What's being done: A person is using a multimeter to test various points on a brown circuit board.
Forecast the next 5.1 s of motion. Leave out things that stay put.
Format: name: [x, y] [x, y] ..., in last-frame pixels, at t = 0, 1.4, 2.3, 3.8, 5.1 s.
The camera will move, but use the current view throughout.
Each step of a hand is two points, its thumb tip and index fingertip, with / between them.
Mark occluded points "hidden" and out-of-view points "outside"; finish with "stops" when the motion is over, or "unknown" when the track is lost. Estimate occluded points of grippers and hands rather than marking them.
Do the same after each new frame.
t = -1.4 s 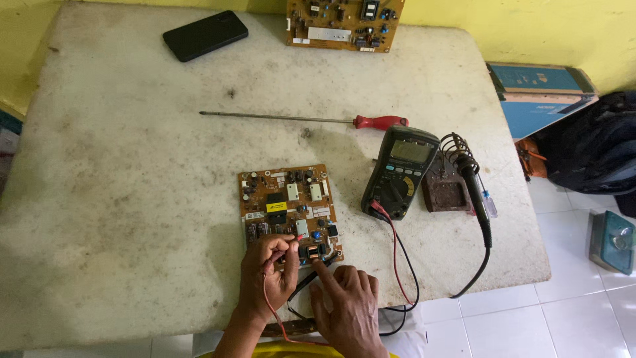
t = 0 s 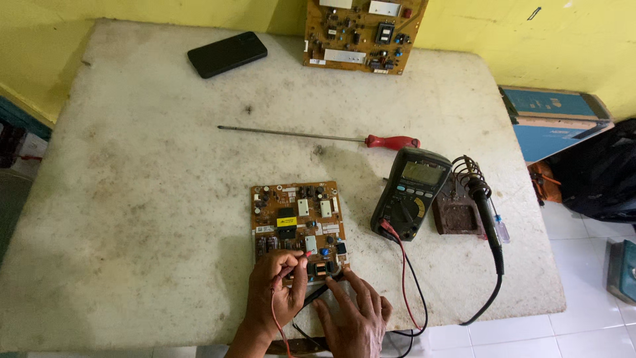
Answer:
red multimeter test probe: [291, 266] [290, 264] [292, 263] [230, 231] [279, 224]
left hand: [303, 263]/[297, 265] [301, 263]/[296, 265] [302, 262]/[297, 266] [236, 230]/[226, 228] [294, 221]/[291, 218]

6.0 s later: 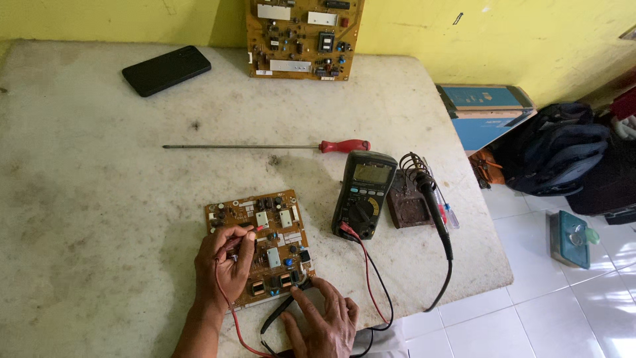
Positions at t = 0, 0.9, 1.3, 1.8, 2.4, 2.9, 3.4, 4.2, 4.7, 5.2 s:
red multimeter test probe: [238, 239] [238, 239] [238, 240] [239, 240] [269, 251] stops
left hand: [250, 235]/[247, 236] [250, 236]/[247, 236] [249, 236]/[245, 237] [250, 237]/[246, 237] [274, 252]/[280, 246] stops

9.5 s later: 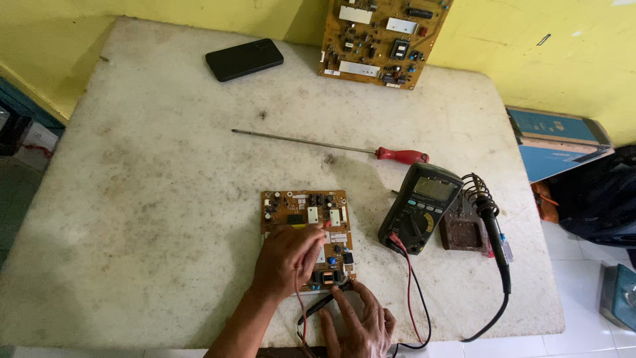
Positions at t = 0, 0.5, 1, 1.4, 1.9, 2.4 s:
red multimeter test probe: [312, 243] [297, 239] stops
left hand: [321, 240]/[323, 238] [308, 235]/[305, 235] stops

